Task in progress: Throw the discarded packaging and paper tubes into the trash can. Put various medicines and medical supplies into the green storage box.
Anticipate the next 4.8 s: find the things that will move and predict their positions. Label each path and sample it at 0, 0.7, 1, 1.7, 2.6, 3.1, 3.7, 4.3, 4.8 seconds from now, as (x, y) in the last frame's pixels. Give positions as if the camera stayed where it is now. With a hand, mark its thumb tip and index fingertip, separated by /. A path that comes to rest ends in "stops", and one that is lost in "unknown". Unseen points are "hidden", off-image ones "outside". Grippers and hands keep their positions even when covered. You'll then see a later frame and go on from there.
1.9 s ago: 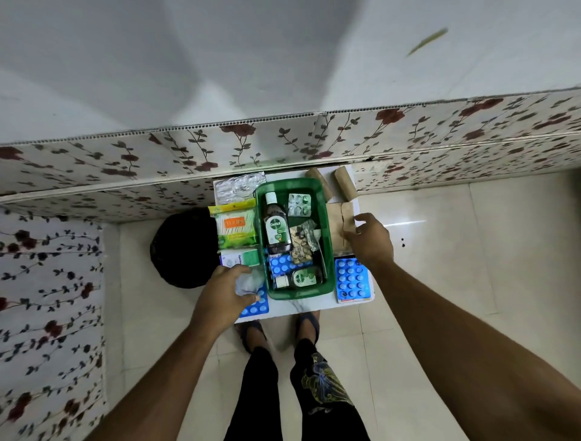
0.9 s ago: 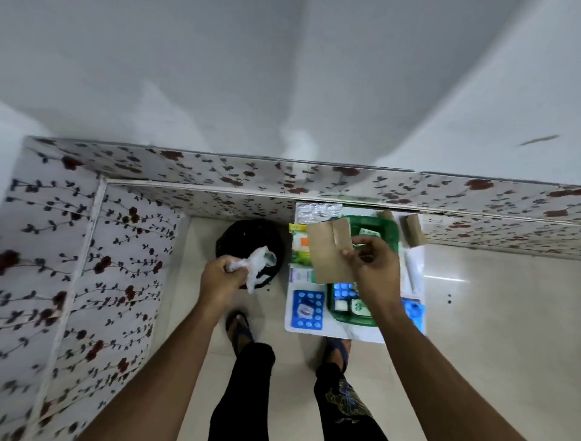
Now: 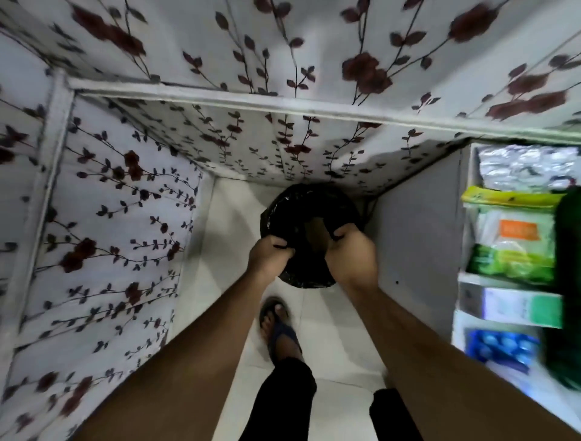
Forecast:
white and green medicine carton: (513, 306) (513, 306) (515, 303) outside outside outside stops
small blue-lidded jar: (508, 373) (508, 373) (508, 373) (508, 373) (508, 373) (508, 373) (508, 373) (514, 385) outside
left hand: (294, 251)/(288, 246) (566, 339)/(526, 290) (518, 336)/(514, 283) outside outside outside (528, 363)/(537, 335) (549, 410)/(534, 359) outside
right hand: (337, 243)/(338, 233) outside outside outside outside outside outside outside outside

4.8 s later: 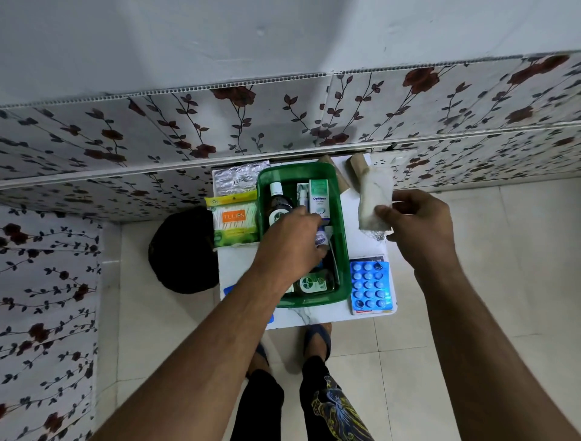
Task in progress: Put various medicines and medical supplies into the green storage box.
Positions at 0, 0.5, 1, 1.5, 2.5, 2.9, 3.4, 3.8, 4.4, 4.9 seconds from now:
white gauze roll: (375, 198) (295, 209) (273, 207) stops
blue pill blister pack: (230, 291) (230, 291) (230, 291) (244, 305) (317, 272) (311, 277) hidden hidden hidden hidden
blue pill blister pack: (370, 286) (370, 286) (370, 286) (366, 284) (399, 253) (325, 244) (291, 272) (274, 277) stops
yellow-green cotton swab packet: (233, 219) (233, 219) (233, 219) (233, 219) (233, 219) (233, 219) (233, 219) (234, 218) (227, 232) (311, 258)
brown bandage roll: (359, 166) (359, 166) (359, 166) (359, 166) (359, 166) (359, 166) (359, 166) (356, 171) (364, 172) (366, 198)
left hand: (324, 242)/(319, 223) (240, 224)/(241, 215) (224, 257)/(225, 248) (242, 305)/(235, 286) (304, 256)/(313, 243) (256, 232)/(268, 217) (209, 248)/(220, 240) (242, 256)/(226, 196) (224, 264)/(215, 221) (307, 292)/(304, 239)
right hand: (377, 207)/(384, 196) (298, 212)/(306, 199) (291, 202)/(294, 196) (367, 287)/(386, 263) (423, 243)/(424, 235) (348, 230)/(338, 219) (315, 261)/(302, 241) (357, 171)/(370, 161) (362, 176)/(368, 177) (369, 207)/(372, 191)

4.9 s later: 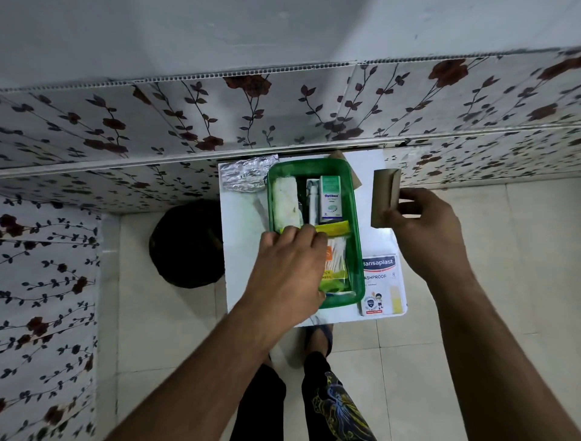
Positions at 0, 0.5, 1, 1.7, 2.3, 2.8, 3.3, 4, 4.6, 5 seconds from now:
yellow-green cotton swab packet: (327, 258) (319, 265) (317, 271) stops
brown bandage roll: (385, 197) (326, 199) (309, 192) stops
brown bandage roll: (346, 168) (346, 168) (346, 168) (339, 158) (351, 173) (373, 184) (377, 188) (333, 186) (341, 192) (341, 192)
silver foil pill strip: (248, 174) (248, 174) (248, 174) (250, 172) (247, 181) (277, 201) (297, 204) (296, 208) stops
Hansaplast plaster packet: (381, 286) (381, 286) (381, 286) (381, 286) (381, 286) (381, 286) (381, 286) (381, 286) (381, 285) (398, 281)
left hand: (324, 294)/(321, 240) (305, 270)/(305, 245) (244, 208)/(242, 193) (251, 181)/(227, 167) (240, 190)/(224, 181) (271, 217)/(265, 221) (288, 204)/(269, 175) (296, 233)/(285, 177) (388, 237)/(385, 225) (396, 230)/(401, 224)
right hand: (391, 208)/(393, 190) (328, 204)/(333, 198) (327, 170)/(333, 176) (346, 160)/(346, 166) (352, 163)/(355, 171) (377, 181)/(380, 174) (379, 185)/(383, 179) (328, 192)/(351, 184) (388, 281)/(411, 267) (409, 278)/(420, 278)

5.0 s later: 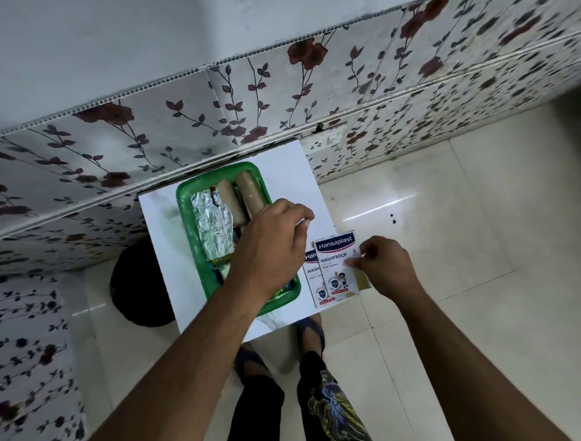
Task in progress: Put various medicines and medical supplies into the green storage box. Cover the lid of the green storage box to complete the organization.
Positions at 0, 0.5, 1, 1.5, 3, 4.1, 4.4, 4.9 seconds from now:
Hansaplast plaster packet: (342, 264) (250, 216) (217, 217) (215, 218) (228, 210) hidden hidden hidden
Hansaplast plaster packet: (318, 277) (318, 277) (326, 274) (330, 243) (250, 271) hidden hidden hidden
green plastic storage box: (238, 239) (238, 239) (238, 239) (238, 239) (238, 240) (214, 254) stops
green lid with yellow label: hidden hidden hidden hidden (210, 259) (205, 256) (211, 255) (226, 250)
left hand: (305, 219)/(312, 211) (242, 217)/(232, 176) (220, 228)/(193, 196) (198, 235)/(180, 208) (206, 262)/(211, 261) (258, 248)/(205, 221) (184, 234)/(158, 220) (191, 249)/(194, 239)
right hand: (350, 258)/(361, 256) (317, 218)/(325, 216) (324, 267)/(342, 247) (349, 228)/(347, 224) (289, 234)/(289, 230) (289, 239)/(279, 241) (273, 243)/(274, 229) (254, 245)/(259, 228)

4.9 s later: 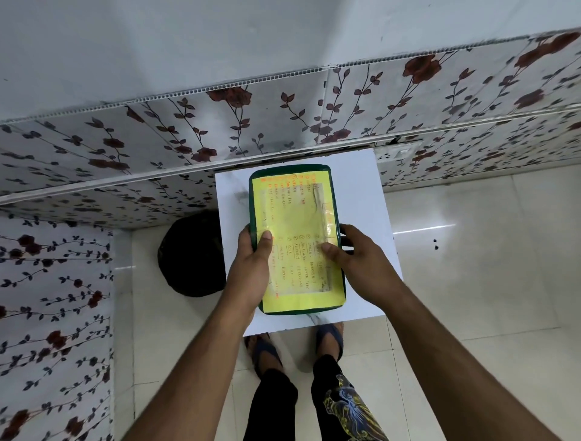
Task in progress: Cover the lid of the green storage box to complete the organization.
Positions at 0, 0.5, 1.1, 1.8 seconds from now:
left hand: (266, 231)/(267, 222) (266, 166)/(274, 173) (262, 168)/(264, 168) (281, 314)/(274, 279)
right hand: (325, 239)/(327, 224) (322, 164)/(309, 178) (322, 168)/(316, 172) (317, 301)/(326, 256)

